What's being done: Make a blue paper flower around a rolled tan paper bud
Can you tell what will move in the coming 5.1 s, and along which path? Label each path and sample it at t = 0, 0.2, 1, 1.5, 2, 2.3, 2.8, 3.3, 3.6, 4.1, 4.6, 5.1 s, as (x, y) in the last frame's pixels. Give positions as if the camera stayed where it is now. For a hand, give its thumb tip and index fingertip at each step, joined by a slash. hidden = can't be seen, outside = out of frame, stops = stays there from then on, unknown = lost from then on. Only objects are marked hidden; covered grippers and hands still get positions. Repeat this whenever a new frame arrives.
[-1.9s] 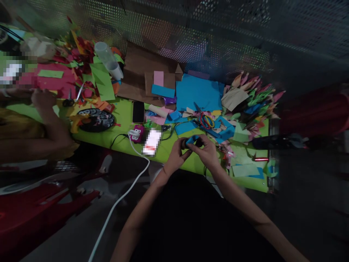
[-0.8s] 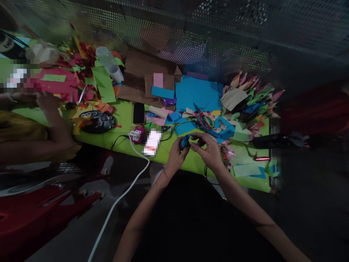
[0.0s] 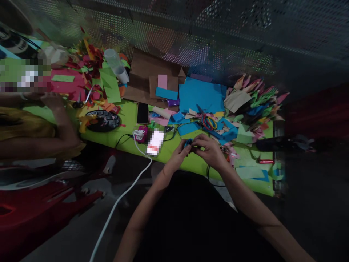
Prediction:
blue paper flower: (189, 143) (188, 144) (188, 144) (189, 145) (188, 147) (190, 152) (188, 153) (185, 145) (183, 143) (184, 145) (182, 147) (180, 148)
left hand: (191, 144)/(191, 145) (190, 145)/(191, 144) (188, 144)/(189, 142) (187, 144)/(189, 141) (189, 150)/(189, 143) (192, 156)/(190, 145) (190, 157)/(189, 146) (184, 146)/(186, 143) (178, 144)/(182, 141) (185, 146)/(185, 143) (183, 149)/(182, 143) (177, 149)/(179, 143)
right hand: (189, 147)/(189, 150) (188, 148)/(190, 150) (191, 149)/(190, 151) (193, 147)/(190, 148) (194, 146)/(196, 149) (194, 147)/(194, 150) (198, 147)/(196, 149) (191, 147)/(187, 149) (192, 147)/(188, 148) (190, 150)/(189, 152) (194, 146)/(196, 147) (192, 149)/(189, 149)

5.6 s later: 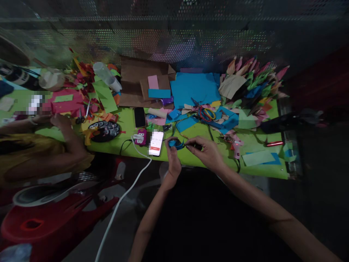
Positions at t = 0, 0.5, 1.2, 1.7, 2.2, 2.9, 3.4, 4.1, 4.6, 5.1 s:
blue paper flower: (175, 144) (177, 146) (184, 150) (186, 150) (187, 150) (189, 150) (189, 150) (192, 150) (190, 147) (190, 146)
left hand: (171, 146)/(175, 140) (178, 148)/(177, 141) (188, 154)/(180, 142) (190, 154)/(182, 141) (191, 155)/(184, 142) (194, 156)/(187, 142) (193, 155)/(182, 140) (187, 144)/(188, 143) (184, 140)/(187, 141) (180, 140)/(181, 140)
right hand: (187, 146)/(184, 146) (185, 144)/(186, 148) (185, 146)/(186, 146) (187, 146)/(181, 145) (188, 145)/(183, 147) (192, 143)/(181, 144) (187, 142)/(185, 144) (189, 142)/(188, 144) (186, 142)/(185, 140) (182, 139)/(184, 136)

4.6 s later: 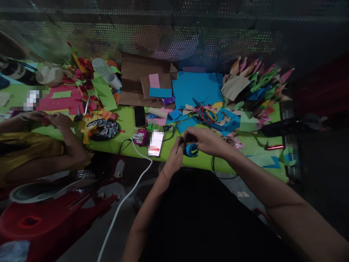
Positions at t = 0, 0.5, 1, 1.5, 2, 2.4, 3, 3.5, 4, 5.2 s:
blue paper flower: (191, 149) (191, 149) (188, 140) (182, 139) (180, 139) (181, 141) (181, 139) (182, 137) (182, 136) (185, 137)
rolled tan paper bud: (181, 141) (179, 142) (182, 149) (176, 147) (176, 147) (175, 147) (173, 145) (175, 144) (175, 143) (179, 144)
left hand: (185, 142)/(188, 143) (181, 142)/(181, 142) (189, 149)/(186, 138) (187, 144)/(180, 138) (187, 146)/(179, 139) (188, 146)/(181, 139) (186, 144)/(180, 139) (188, 143)/(181, 137) (188, 144)/(182, 137) (186, 144)/(183, 135)
right hand: (187, 144)/(186, 142) (184, 141)/(185, 138) (188, 134)/(188, 131) (188, 137)/(187, 132) (183, 145)/(184, 143) (183, 143)/(187, 144) (187, 140)/(188, 137) (185, 141)/(188, 140) (186, 141)/(188, 141) (185, 140)/(187, 139)

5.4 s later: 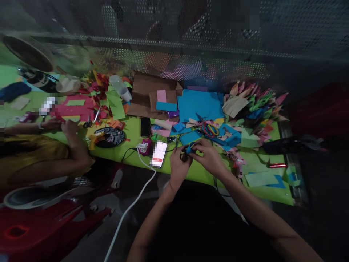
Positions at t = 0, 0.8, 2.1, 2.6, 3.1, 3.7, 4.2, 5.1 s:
blue paper flower: (189, 148) (191, 148) (193, 159) (190, 159) (189, 157) (191, 160) stops
left hand: (191, 156)/(187, 147) (191, 155)/(188, 144) (190, 153)/(191, 152) (195, 159)/(192, 155) (190, 159)/(188, 152) (199, 165)/(190, 151) stops
right hand: (188, 152)/(190, 153) (196, 152)/(194, 151) (193, 162)/(188, 160) (192, 161)/(188, 162) (195, 159)/(191, 152) (189, 155)/(197, 159) (191, 154)/(195, 159) (194, 154)/(192, 157)

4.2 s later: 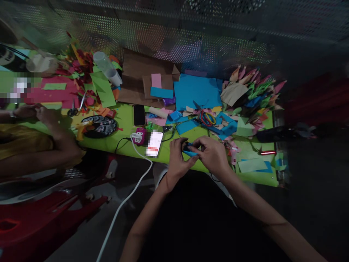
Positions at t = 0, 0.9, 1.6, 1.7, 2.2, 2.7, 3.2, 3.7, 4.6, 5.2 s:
blue paper flower: (189, 150) (189, 149) (191, 151) (191, 151) (192, 149) (193, 144) (194, 142) (197, 142) (195, 146) (200, 149)
rolled tan paper bud: hidden hidden hidden hidden (185, 142) (188, 145) (188, 142) hidden hidden (193, 146)
left hand: (200, 155)/(189, 141) (198, 153)/(189, 140) (201, 155)/(190, 146) (202, 155)/(191, 148) (197, 157)/(190, 142) (192, 148)/(191, 140) (192, 146)/(192, 137) (198, 146)/(196, 129) (198, 154)/(194, 132) (197, 146)/(200, 138)
right hand: (189, 143)/(193, 149) (191, 143)/(189, 147) (192, 144)/(192, 146) (192, 144)/(192, 146) (192, 146)/(193, 146) (192, 142)/(194, 141) (196, 141)/(195, 141) (201, 141)/(200, 141) (199, 144)/(197, 144) (203, 147)/(200, 146)

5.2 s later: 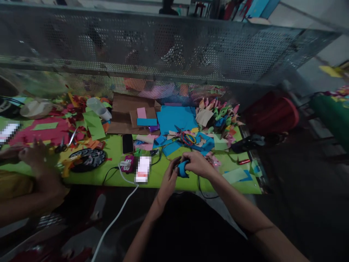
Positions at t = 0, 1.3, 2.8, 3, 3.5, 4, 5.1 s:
blue paper flower: (183, 169) (177, 157) stops
rolled tan paper bud: (176, 167) (158, 175) (171, 179) (170, 177) (166, 172) (168, 170) (166, 174)
left hand: (178, 166)/(181, 159) (165, 182)/(160, 172) (173, 183)/(174, 180) (173, 181)/(173, 177) (171, 178)/(170, 171) (172, 176)/(171, 169) (171, 179)/(168, 173)
right hand: (185, 167)/(182, 166) (189, 164)/(193, 156) (172, 177)/(172, 181) (170, 176)/(170, 179) (168, 177)/(167, 176) (169, 178)/(167, 172) (218, 169)/(223, 170)

